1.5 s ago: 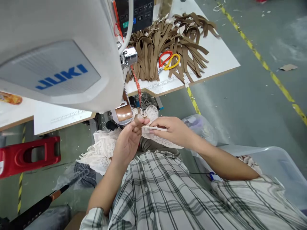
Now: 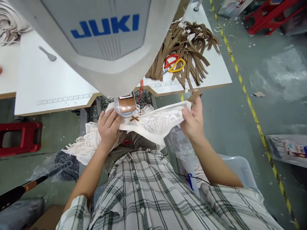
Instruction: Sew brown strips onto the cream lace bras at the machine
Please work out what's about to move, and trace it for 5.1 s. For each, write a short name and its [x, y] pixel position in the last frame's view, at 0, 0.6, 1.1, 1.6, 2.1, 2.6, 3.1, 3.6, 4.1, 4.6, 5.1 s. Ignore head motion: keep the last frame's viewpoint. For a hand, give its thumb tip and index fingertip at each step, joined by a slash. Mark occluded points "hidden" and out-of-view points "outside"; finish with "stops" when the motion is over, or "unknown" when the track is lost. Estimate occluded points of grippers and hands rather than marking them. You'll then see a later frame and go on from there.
cream lace bra: [151, 123] [139, 117] [141, 115] [141, 115] [141, 115] [141, 115] [141, 115] [141, 115] hidden hidden hidden
cream lace bra: hidden [99, 142] [98, 141] [158, 157] [156, 139] [155, 141] [149, 138] [146, 145] [140, 116] [131, 126] [131, 120]
brown fabric strip: hidden hidden hidden hidden hidden hidden [162, 108] [149, 108] [131, 100] [130, 102] hidden
left hand: [121, 122]/[124, 117] [132, 130]/[132, 122] [90, 157]/[88, 168] [143, 131]/[142, 130] [146, 126]/[147, 129] [145, 128]/[145, 133] [141, 131]/[144, 120] [147, 126]/[152, 134] [120, 109]/[122, 103] [120, 115]/[123, 107] [122, 108]/[127, 103]

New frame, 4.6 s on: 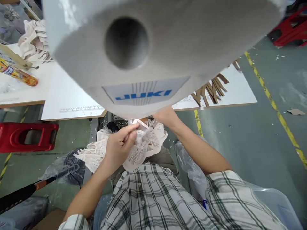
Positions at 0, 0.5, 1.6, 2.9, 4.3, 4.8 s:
cream lace bra: [144, 144] [144, 139] [148, 136] [148, 136] [147, 133] [149, 133]
brown fabric strip: [144, 121] hidden hidden [149, 116] hidden hidden
left hand: [135, 133]/[138, 125] [137, 127]/[142, 122] [138, 126]/[142, 121] [130, 127]/[133, 123] [133, 123]/[136, 121] [133, 124]/[137, 121]

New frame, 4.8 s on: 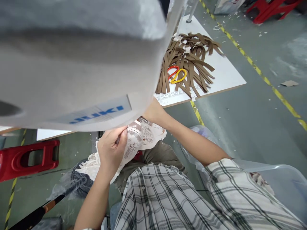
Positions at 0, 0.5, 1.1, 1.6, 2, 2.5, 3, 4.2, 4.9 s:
cream lace bra: [141, 137] [143, 139] [141, 140] [139, 140] [134, 149] [133, 162] [145, 185] [152, 170] [151, 174]
brown fabric strip: hidden [139, 116] [138, 119] [149, 130] [161, 142] [153, 176] hidden hidden hidden
left hand: [123, 131]/[127, 128] [124, 131]/[127, 127] [121, 131]/[125, 127] [120, 132]/[123, 128] [128, 143]/[123, 148] [124, 153]/[126, 156] [122, 168]/[132, 164] [139, 150]/[142, 155] [139, 151]/[141, 150]
right hand: [132, 106]/[133, 107] [134, 107]/[135, 107] [133, 107]/[133, 108] [128, 108]/[129, 109] [149, 144]/[146, 143] [145, 191]/[144, 204] [151, 159]/[150, 159] [170, 66]/[170, 70] [196, 78]/[192, 90]

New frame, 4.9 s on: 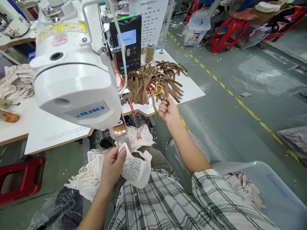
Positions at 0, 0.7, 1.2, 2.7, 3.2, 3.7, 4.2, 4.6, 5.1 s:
cream lace bra: [136, 167] [136, 170] [137, 162] [124, 148] [125, 147] [126, 145] [128, 144] [129, 141] [128, 139]
brown fabric strip: [166, 91] [130, 142] [132, 146] hidden hidden hidden hidden hidden hidden
left hand: [125, 149]/[128, 150] [133, 153]/[130, 164] [132, 153]/[129, 162] [117, 134]/[121, 131] [116, 134]/[120, 131] [117, 134]/[120, 130] [117, 136]/[120, 133] [112, 137]/[117, 135] [110, 137]/[112, 135]
right hand: [165, 93]/[164, 101] [130, 142]/[128, 145] [130, 149]/[129, 153] unknown

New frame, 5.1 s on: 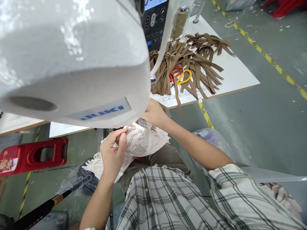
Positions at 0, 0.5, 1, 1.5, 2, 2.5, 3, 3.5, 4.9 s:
cream lace bra: [145, 139] [146, 139] [148, 138] [149, 137] [152, 136] [145, 136] [144, 138] [147, 136] [167, 159]
brown fabric strip: hidden hidden hidden hidden hidden hidden [141, 118] [142, 118] [153, 134]
left hand: [123, 134]/[126, 131] [125, 135]/[124, 128] [143, 140]/[139, 126] [143, 138]/[139, 124] [144, 138]/[140, 124] [132, 135]/[125, 125] [125, 131]/[127, 128] [123, 131]/[125, 129] [155, 147]/[155, 147]

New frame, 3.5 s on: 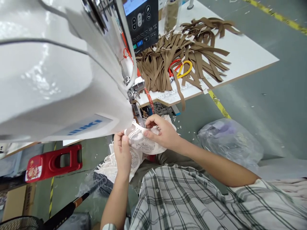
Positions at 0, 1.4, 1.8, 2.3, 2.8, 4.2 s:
cream lace bra: [148, 138] [170, 159] [163, 164] [154, 159] [156, 159] [171, 171]
brown fabric strip: [141, 120] [153, 136] [163, 149] [164, 157] [163, 158] hidden
left hand: [124, 135]/[127, 132] [157, 148]/[157, 149] [154, 153]/[154, 157] [152, 156]/[150, 161] [151, 154]/[150, 159] [156, 157]/[153, 167]
right hand: [143, 133]/[146, 126] [160, 151]/[161, 147] [163, 160]/[160, 159] [165, 170]/[159, 172] [164, 169]/[159, 172] [144, 17]/outside

